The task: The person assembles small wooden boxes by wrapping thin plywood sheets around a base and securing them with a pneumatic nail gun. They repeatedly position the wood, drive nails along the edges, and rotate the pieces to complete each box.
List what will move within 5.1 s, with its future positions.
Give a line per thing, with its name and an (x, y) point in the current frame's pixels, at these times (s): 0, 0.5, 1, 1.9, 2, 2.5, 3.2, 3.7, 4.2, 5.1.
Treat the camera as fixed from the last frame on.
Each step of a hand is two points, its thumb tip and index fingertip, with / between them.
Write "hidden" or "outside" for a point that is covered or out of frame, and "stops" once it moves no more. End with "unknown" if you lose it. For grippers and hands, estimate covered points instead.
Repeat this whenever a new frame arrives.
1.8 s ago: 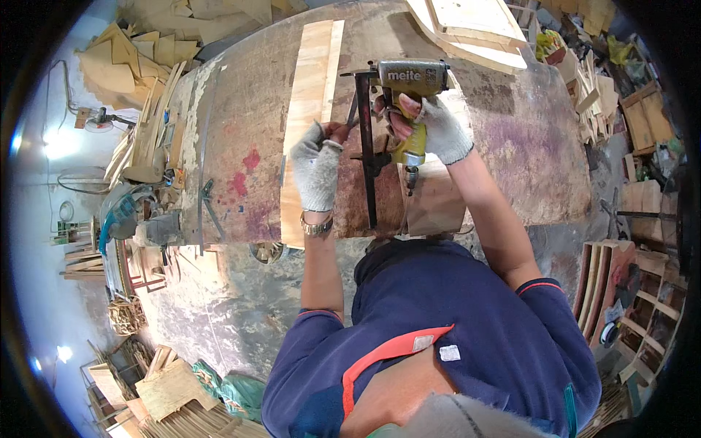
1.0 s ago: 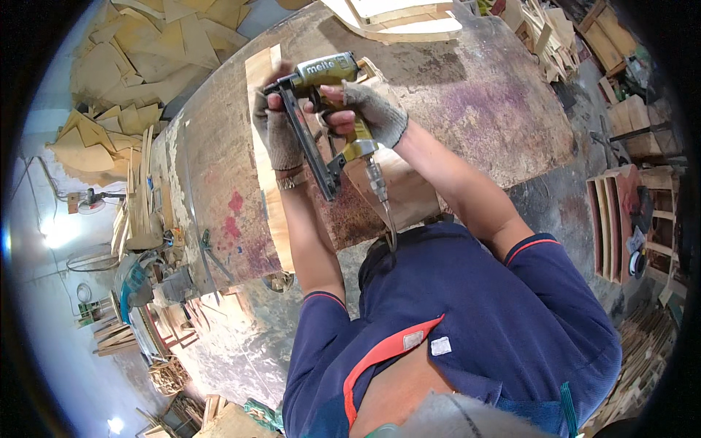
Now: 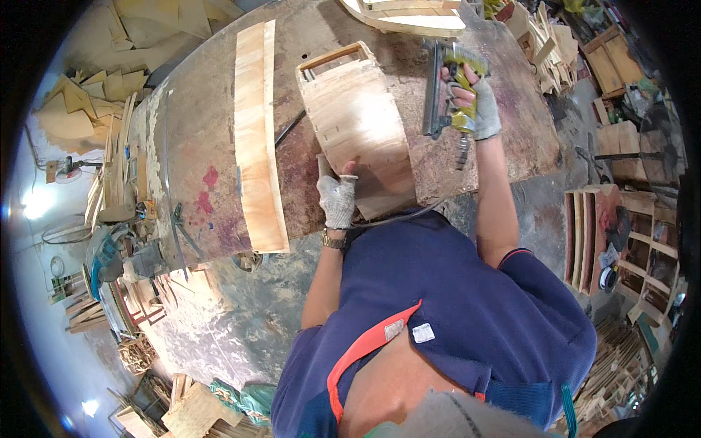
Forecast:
yellow pneumatic nail gun: (456, 88) (453, 115) (453, 115) (445, 109) (444, 107) (445, 104) (442, 111) (444, 111) (444, 104) (432, 88)
round plywood box: (357, 129) (353, 130) (361, 149) (377, 134) (375, 134) (351, 127) (352, 120) (320, 130) (331, 132) (351, 129)
left hand: (355, 162)/(327, 151) (332, 165)/(313, 152) (328, 140)/(285, 126) (366, 146)/(341, 118) (365, 150)/(342, 122) (385, 131)/(373, 100) (328, 132)/(295, 103) (261, 148)/(234, 133) (323, 139)/(289, 110) (393, 137)/(369, 102)
right hand: (469, 66)/(448, 62) (406, 122)/(411, 108) (380, 146)/(382, 123) (435, 132)/(445, 114) (431, 126)/(441, 109) (436, 120)/(446, 103) (433, 126)/(444, 110) (431, 121)/(444, 108) (438, 107)/(452, 93) (426, 107)/(419, 71)

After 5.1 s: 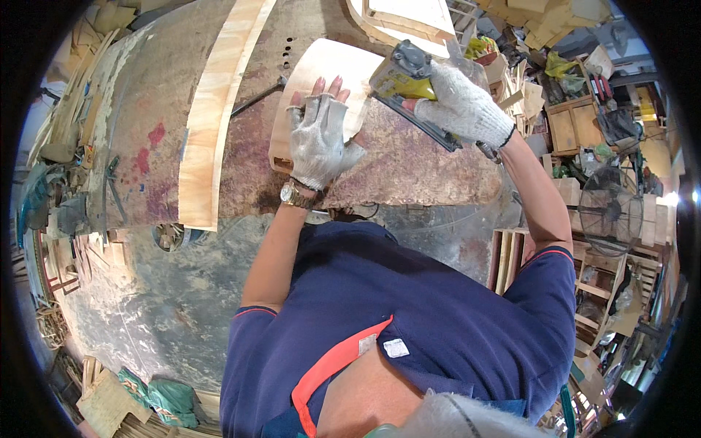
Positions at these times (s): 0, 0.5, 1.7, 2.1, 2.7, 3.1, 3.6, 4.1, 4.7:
yellow pneumatic nail gun: (416, 90) (402, 92) (371, 33) (374, 30) (372, 48) (404, 59) (437, 66) (430, 68) (422, 84)
round plywood box: (325, 107) (326, 104) (335, 100) (323, 104) (322, 104) (330, 97) (351, 78) (356, 74) (358, 75)
left hand: (358, 130)/(348, 90) (351, 111)/(351, 72) (325, 117)/(306, 99) (332, 116)/(311, 99) (339, 110)/(317, 94) (342, 100)/(322, 84) (350, 82)/(323, 48) (352, 67)/(329, 43) (358, 65)/(330, 42)
right hand: (404, 105)/(406, 74) (400, 114)/(400, 76) (361, 44)/(366, 32) (367, 48)/(371, 27) (368, 69)/(371, 51) (404, 78)/(396, 57) (436, 91)/(430, 58) (433, 86)/(428, 63) (416, 105)/(421, 82)

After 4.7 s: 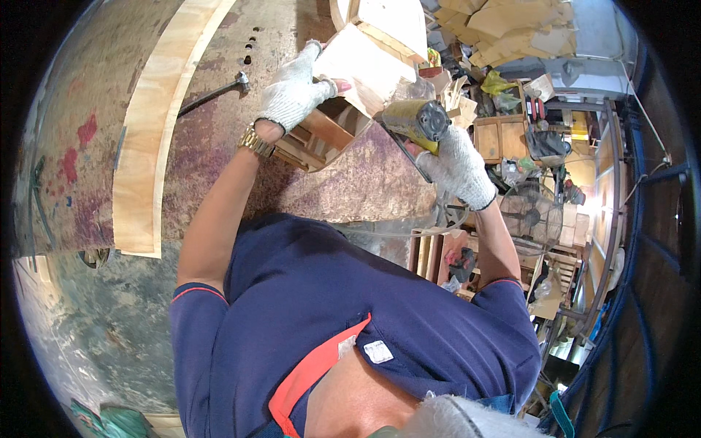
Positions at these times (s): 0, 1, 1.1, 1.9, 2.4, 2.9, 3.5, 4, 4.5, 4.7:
yellow pneumatic nail gun: (416, 127) (401, 52) (401, 51) (399, 62) (380, 80) (457, 116) (369, 166) hidden hidden hidden
round plywood box: (344, 96) (321, 99) (320, 98) (315, 101) (319, 101) (320, 98) (325, 131) (320, 124) (316, 131) (316, 131)
long thin plywood strip: (152, 112) (152, 112) (152, 112) (152, 112) (152, 112) (152, 112) (152, 112) (152, 112) (151, 132) (150, 121)
left hand: (351, 88)/(318, 50) (355, 93)/(311, 62) (354, 94)/(311, 66) (356, 93)/(313, 69) (346, 94)/(310, 59) (347, 95)/(304, 63) (308, 201)/(269, 153) (269, 198)/(252, 175) (162, 221)/(125, 205) (157, 223)/(128, 207)
right hand: (407, 148)/(414, 124) (383, 64)/(387, 49) (383, 63)/(386, 48) (377, 78)/(381, 56) (364, 101)/(369, 78) (444, 120)/(446, 110) (357, 176)/(365, 160) (356, 156)/(389, 134) (352, 179)/(387, 168) (352, 180)/(391, 171)

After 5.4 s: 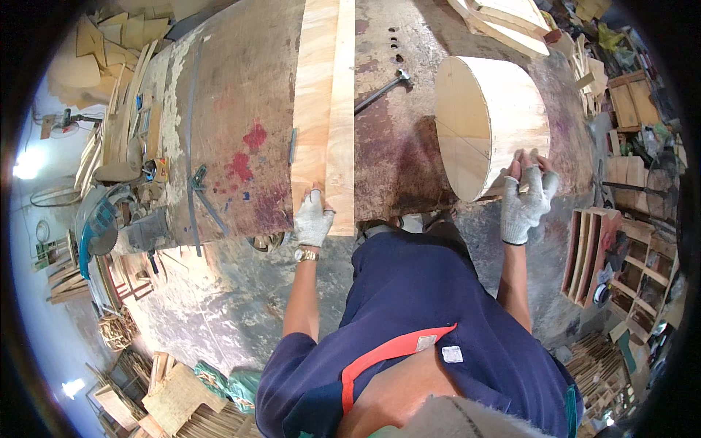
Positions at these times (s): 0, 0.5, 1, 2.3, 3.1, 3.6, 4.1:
round plywood box: (492, 128) (497, 130) (503, 124) (479, 106) (503, 149) (497, 148) (505, 153)
long thin plywood strip: (313, 109) (351, 139) (454, 212) (610, 218) (621, 231) (590, 199) (523, 215)
left hand: (326, 207)/(312, 184) (336, 205)/(312, 178) (462, 271)/(439, 232) (477, 162)/(485, 151) (498, 136)/(502, 109) (481, 124)/(483, 95) (479, 137)/(465, 85)
right hand: (516, 166)/(525, 152) (497, 172)/(507, 148) (492, 186)/(478, 173) (558, 269)/(562, 257) (585, 269)/(585, 248) (563, 240)/(557, 237) (537, 230)/(530, 229)

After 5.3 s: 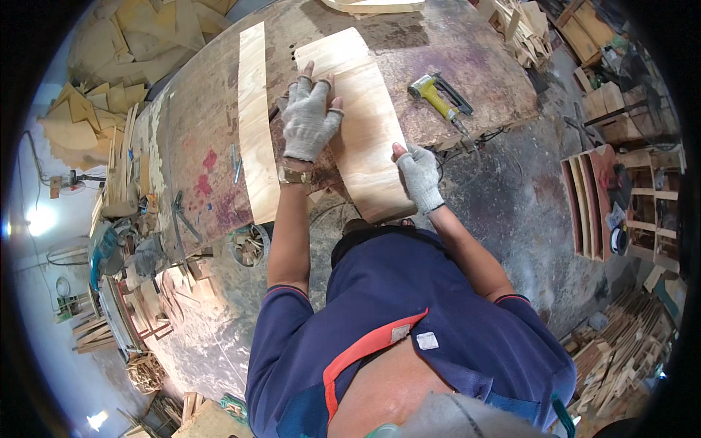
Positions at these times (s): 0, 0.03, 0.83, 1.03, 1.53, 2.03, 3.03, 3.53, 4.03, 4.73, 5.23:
round plywood box: (334, 55) (334, 55) (340, 58) (340, 52) (338, 52) (336, 49) (331, 57) (329, 42) (328, 36) (328, 39) (323, 40)
long thin plywood strip: (367, 137) (367, 137) (372, 127) (372, 121) (356, 103) (357, 102) (354, 87) (350, 83) stops
left hand: (339, 103)/(327, 82) (340, 105)/(329, 83) (407, 101)/(366, 58) (398, 88)/(362, 49) (380, 46)/(341, 18) (376, 38)/(339, 15) (351, 18)/(329, 14) outside outside outside outside
right hand: (394, 145)/(392, 162) (393, 145)/(392, 161) (402, 126)/(400, 144) (397, 114)/(396, 132) (344, 101)/(378, 58) (337, 97)/(378, 52) (322, 106)/(341, 56) (304, 72)/(320, 27) (303, 59)/(323, 18) (305, 61)/(330, 18) (296, 68)/(324, 24)

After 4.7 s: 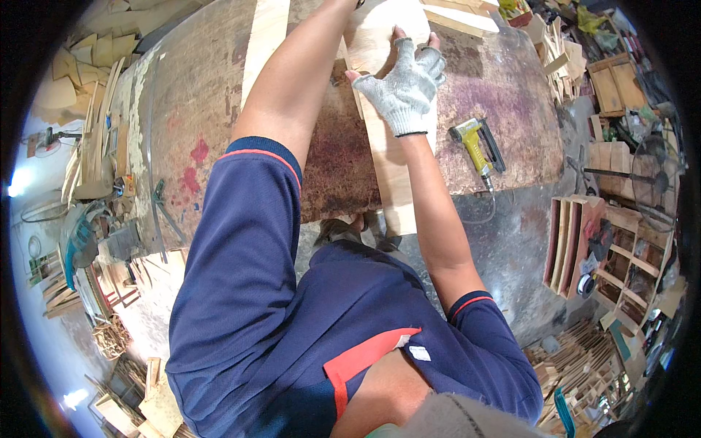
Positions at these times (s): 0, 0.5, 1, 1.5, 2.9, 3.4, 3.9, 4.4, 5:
yellow pneumatic nail gun: (478, 147) (478, 147) (478, 147) (478, 147) (478, 147) (478, 147) (472, 137) (480, 141) (506, 179)
round plywood box: (381, 49) (372, 45) (355, 26) (368, 37) (382, 70) (397, 104) (399, 116) (399, 134) (409, 137)
long thin plywood strip: (394, 104) (389, 102) (378, 101) (390, 75) (397, 119) (404, 131) (400, 128) (400, 142) (409, 142)
left hand: outside outside outside outside (427, 41)/(394, 16) (449, 132)/(422, 79) (448, 179)/(426, 128) (441, 199)/(434, 158) (453, 200)/(442, 163)
right hand: (350, 77)/(401, 31) (334, 80)/(388, 34) (327, 67)/(384, 31) (345, 81)/(391, 41) (389, 192)/(418, 166) (452, 187)/(458, 180) (466, 157)/(480, 143) (473, 148)/(482, 136) (501, 209)/(509, 157)

